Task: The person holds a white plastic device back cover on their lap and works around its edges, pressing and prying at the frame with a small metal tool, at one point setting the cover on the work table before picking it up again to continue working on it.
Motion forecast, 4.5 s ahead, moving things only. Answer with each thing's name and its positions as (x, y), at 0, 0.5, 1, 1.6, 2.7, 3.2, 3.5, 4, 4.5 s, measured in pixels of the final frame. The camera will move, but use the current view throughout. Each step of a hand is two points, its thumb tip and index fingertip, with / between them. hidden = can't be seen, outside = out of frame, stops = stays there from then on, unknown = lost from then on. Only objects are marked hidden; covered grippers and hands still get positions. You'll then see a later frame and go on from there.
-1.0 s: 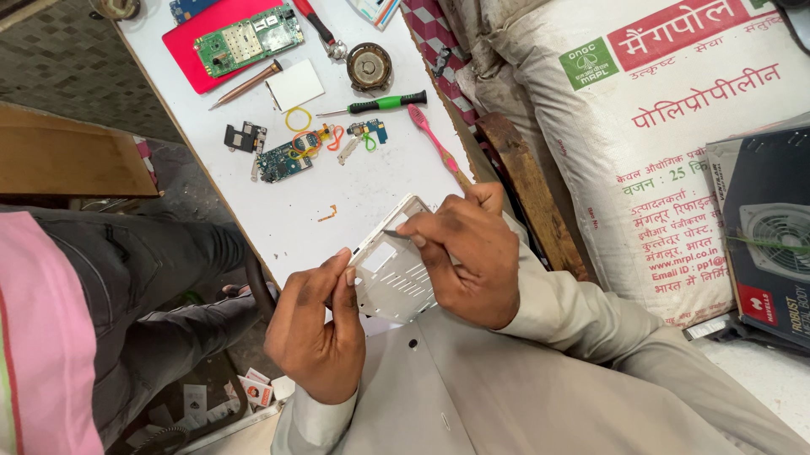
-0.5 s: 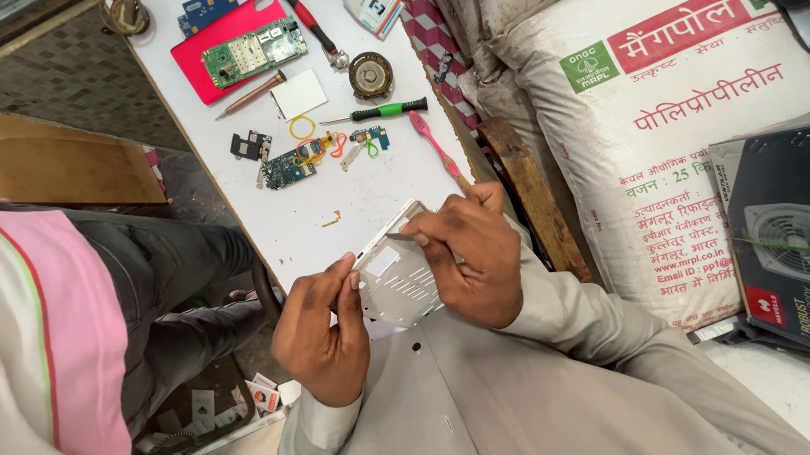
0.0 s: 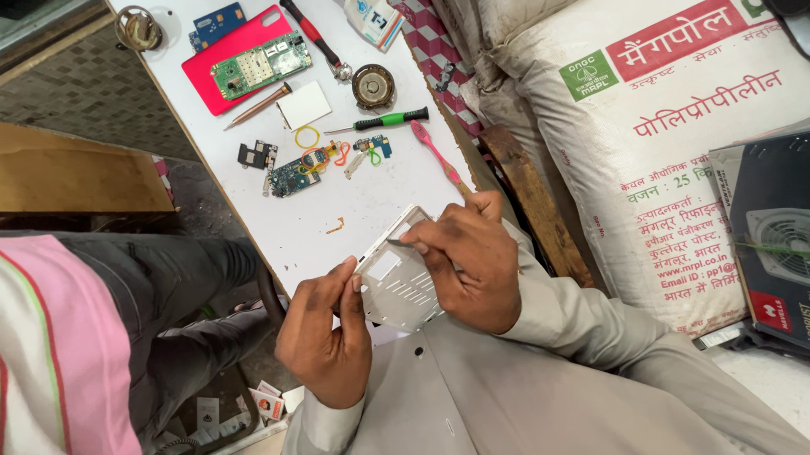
white plastic phone back cover: (401, 277) (404, 277) (402, 282) (403, 286) (397, 274) (383, 279) stops
small metal blade tool: (400, 243) (408, 233) (414, 236) (415, 243) (437, 235) (387, 259) (379, 258) (378, 265) (380, 258)
left hand: (351, 273)/(346, 256) (350, 278)/(342, 259) (344, 287)/(336, 272) (344, 295)/(337, 280) (335, 284)/(325, 268) (323, 293)/(316, 277) (326, 298)/(321, 280) stops
right hand: (415, 240)/(410, 236) (423, 230)/(421, 226) (430, 234)/(426, 231) (432, 241)/(428, 241) (464, 235)/(447, 224) (408, 269)/(402, 256) (404, 265)/(392, 255) (404, 269)/(397, 266) (407, 262)/(400, 258)

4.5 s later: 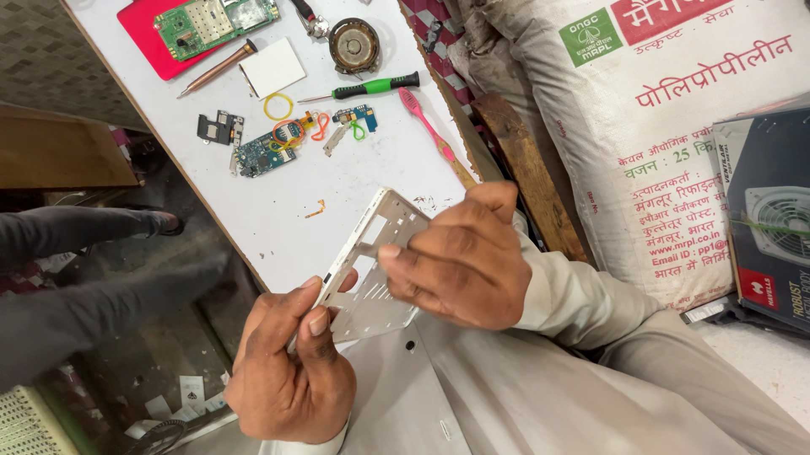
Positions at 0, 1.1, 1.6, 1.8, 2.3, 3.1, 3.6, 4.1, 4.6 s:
white plastic phone back cover: (372, 276) (376, 274) (376, 275) (374, 275) (372, 238) (381, 234) (382, 231) (364, 242) (364, 242)
small metal blade tool: (368, 249) (374, 239) (374, 241) (374, 238) (408, 209) (403, 200) (388, 207) (378, 255) hidden
left hand: (316, 297)/(308, 277) (310, 297)/(302, 277) (311, 301)/(303, 281) (312, 298)/(304, 278) (294, 225)/(295, 213) (321, 197)/(307, 182) (326, 212)/(313, 194) (375, 276)/(362, 256) (224, 291)/(244, 303)
right hand: (397, 250)/(391, 251) (390, 246)/(397, 242) (390, 247)/(394, 244) (389, 249)/(393, 242) (421, 209)/(428, 207) (411, 205)/(410, 197) (405, 207)/(396, 201) (403, 268)/(390, 261) (491, 178)/(495, 180)

